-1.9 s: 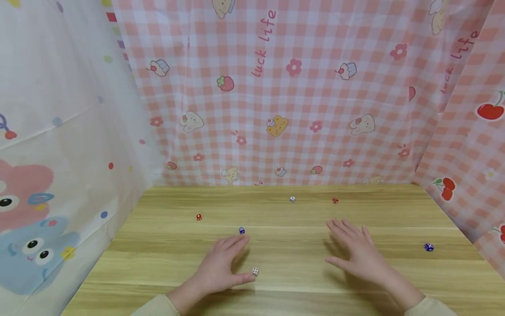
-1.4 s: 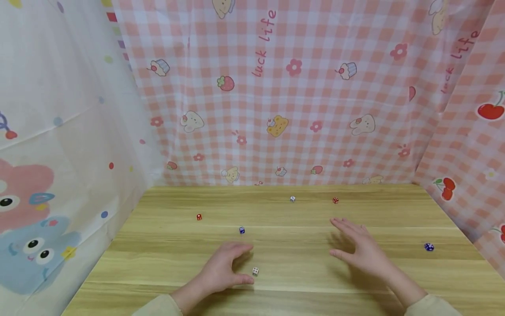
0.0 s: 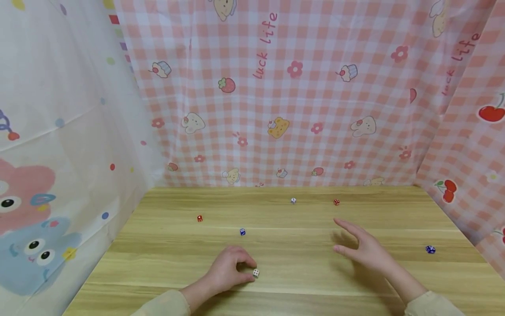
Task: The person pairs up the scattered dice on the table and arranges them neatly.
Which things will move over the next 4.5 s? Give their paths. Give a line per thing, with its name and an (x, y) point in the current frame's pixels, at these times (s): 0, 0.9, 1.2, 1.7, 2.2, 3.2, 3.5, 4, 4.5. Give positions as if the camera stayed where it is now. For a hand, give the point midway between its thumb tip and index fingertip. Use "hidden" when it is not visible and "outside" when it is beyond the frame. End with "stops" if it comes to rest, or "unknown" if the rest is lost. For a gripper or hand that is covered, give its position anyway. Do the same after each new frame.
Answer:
white die with red pips: (256, 273) (261, 273) (264, 272) (271, 272) (277, 270) (281, 270) (282, 269) (285, 269) (290, 275)
left hand: (255, 268) (259, 269) (262, 269) (268, 268) (274, 267) (278, 266) (279, 266) (281, 266) (286, 272)
right hand: (329, 229) (325, 224) (322, 222) (317, 218) (314, 212) (302, 202) stops

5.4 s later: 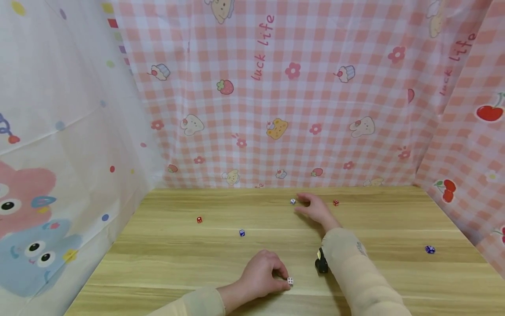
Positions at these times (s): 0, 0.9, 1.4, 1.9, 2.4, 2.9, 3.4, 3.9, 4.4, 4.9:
white die with blue pips: (293, 202) (293, 202) (293, 201) (293, 204) (293, 206) (294, 209) (295, 214) (295, 220) (297, 230) (298, 242)
right hand: (293, 199) (292, 199) (291, 200) (290, 201) (290, 204) (292, 207) (293, 212) (294, 218) (295, 227) (297, 239)

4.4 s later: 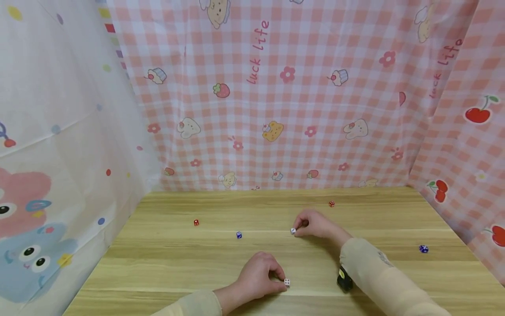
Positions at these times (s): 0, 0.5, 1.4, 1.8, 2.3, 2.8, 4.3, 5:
white die with blue pips: (294, 231) (295, 243) (295, 267) (295, 276) (294, 281) stops
left hand: (283, 279) (283, 279) (283, 279) (283, 279) (283, 279) (283, 279) (263, 264) (238, 233)
right hand: (292, 228) (293, 240) (294, 263) (293, 272) (292, 277) stops

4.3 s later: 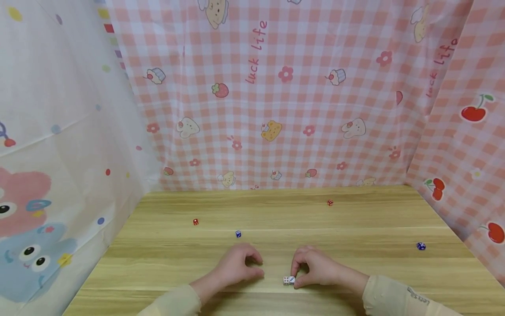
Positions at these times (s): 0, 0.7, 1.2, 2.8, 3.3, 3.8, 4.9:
blue die: (238, 233) (238, 233) (238, 233) (239, 233) (242, 235) (248, 238) (262, 246)
left hand: (262, 263) (237, 232) (240, 232) (238, 231) (242, 233) (247, 235) (262, 243)

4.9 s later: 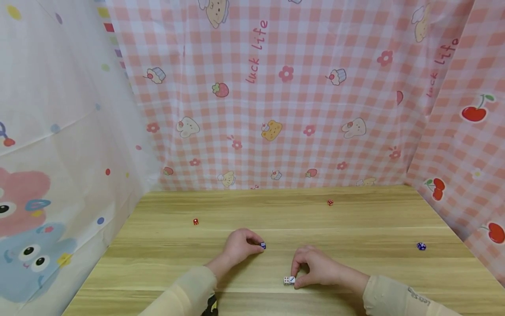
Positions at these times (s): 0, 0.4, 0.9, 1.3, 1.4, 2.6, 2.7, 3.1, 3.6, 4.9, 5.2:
blue die: (263, 246) (268, 248) (276, 254) (281, 257) (281, 257) (285, 264) stops
left hand: (262, 243) (267, 246) (274, 250) (279, 253) (279, 253) (283, 259) stops
right hand: (291, 276) (291, 276) (291, 276) (291, 276) (291, 276) (292, 273) (293, 273) (304, 265) (316, 257) (372, 224) (384, 223)

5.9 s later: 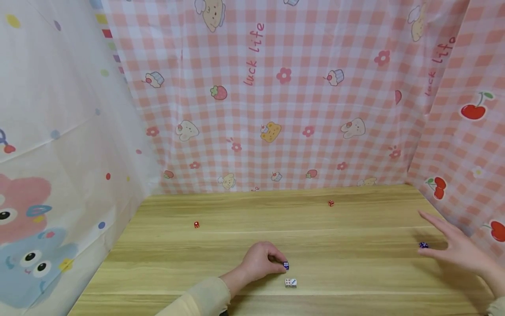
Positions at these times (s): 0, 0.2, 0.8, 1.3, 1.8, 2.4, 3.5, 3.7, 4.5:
blue die: (424, 246) (424, 246) (424, 246) (424, 246) (424, 246) (424, 246) (415, 248) (407, 248) (380, 250)
right hand: (409, 225) (413, 227) (414, 236) (412, 240) (412, 241) (412, 241) (406, 244) (398, 244) (372, 246)

